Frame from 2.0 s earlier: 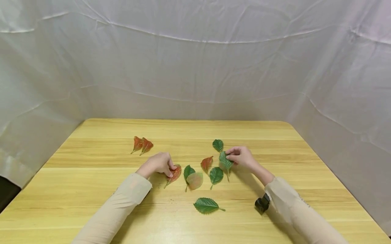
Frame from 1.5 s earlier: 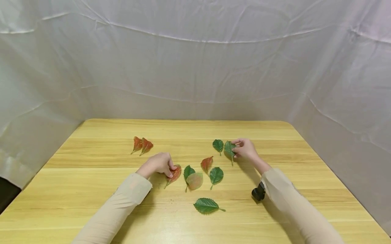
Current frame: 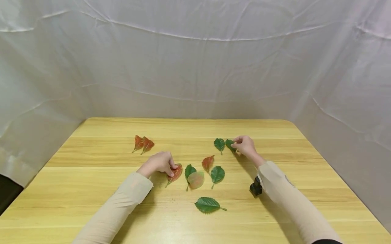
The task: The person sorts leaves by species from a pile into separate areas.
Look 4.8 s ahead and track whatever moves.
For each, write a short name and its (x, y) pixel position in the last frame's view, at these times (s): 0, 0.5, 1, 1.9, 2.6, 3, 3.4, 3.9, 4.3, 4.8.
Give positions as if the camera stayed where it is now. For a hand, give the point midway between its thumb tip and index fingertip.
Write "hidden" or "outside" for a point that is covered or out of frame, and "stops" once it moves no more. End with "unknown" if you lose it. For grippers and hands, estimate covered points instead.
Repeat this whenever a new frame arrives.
left hand: (176, 173) (176, 173) (176, 172) (176, 172) (176, 172) (177, 171) (180, 166) (189, 163) (200, 159) (209, 155)
right hand: (234, 144) (233, 151) (227, 160) (220, 173) stops

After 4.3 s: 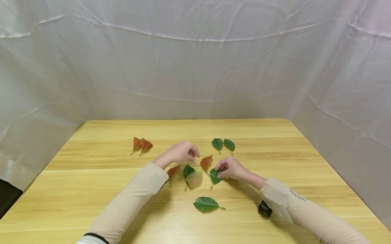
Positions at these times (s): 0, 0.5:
left hand: (198, 159) (206, 154)

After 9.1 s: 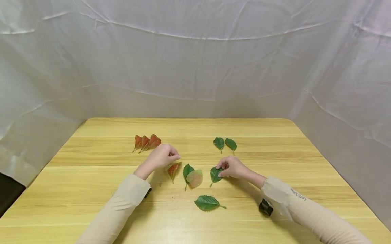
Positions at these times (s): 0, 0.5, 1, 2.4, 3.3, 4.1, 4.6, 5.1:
green serrated leaf: (207, 203) (207, 203) (207, 203) (207, 203) (206, 202) (207, 202) (210, 200) (217, 194)
left hand: (181, 158) (181, 166) (180, 172) (180, 174) stops
right hand: (219, 173) (219, 173) (219, 173) (215, 178) (207, 200) (207, 201) (207, 197) (216, 193)

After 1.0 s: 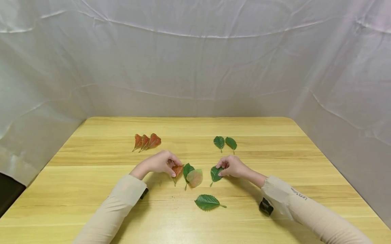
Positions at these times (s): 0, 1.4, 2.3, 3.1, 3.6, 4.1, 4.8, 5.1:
green serrated leaf: (207, 202) (207, 202) (206, 202) (207, 201) (210, 199) (217, 194) (225, 174) (230, 167)
right hand: (219, 172) (215, 177) (207, 200) (207, 200) (207, 196) (216, 192) (225, 173) (231, 167)

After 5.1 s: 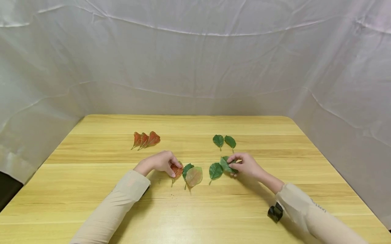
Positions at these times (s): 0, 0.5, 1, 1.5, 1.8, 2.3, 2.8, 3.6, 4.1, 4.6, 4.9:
green serrated leaf: (229, 165) (237, 154) (244, 145) (245, 141) stops
right hand: (230, 166) (239, 154) (245, 147) (248, 142) (246, 141) (245, 143) (245, 143) (233, 154) (223, 164) (218, 168) (218, 170)

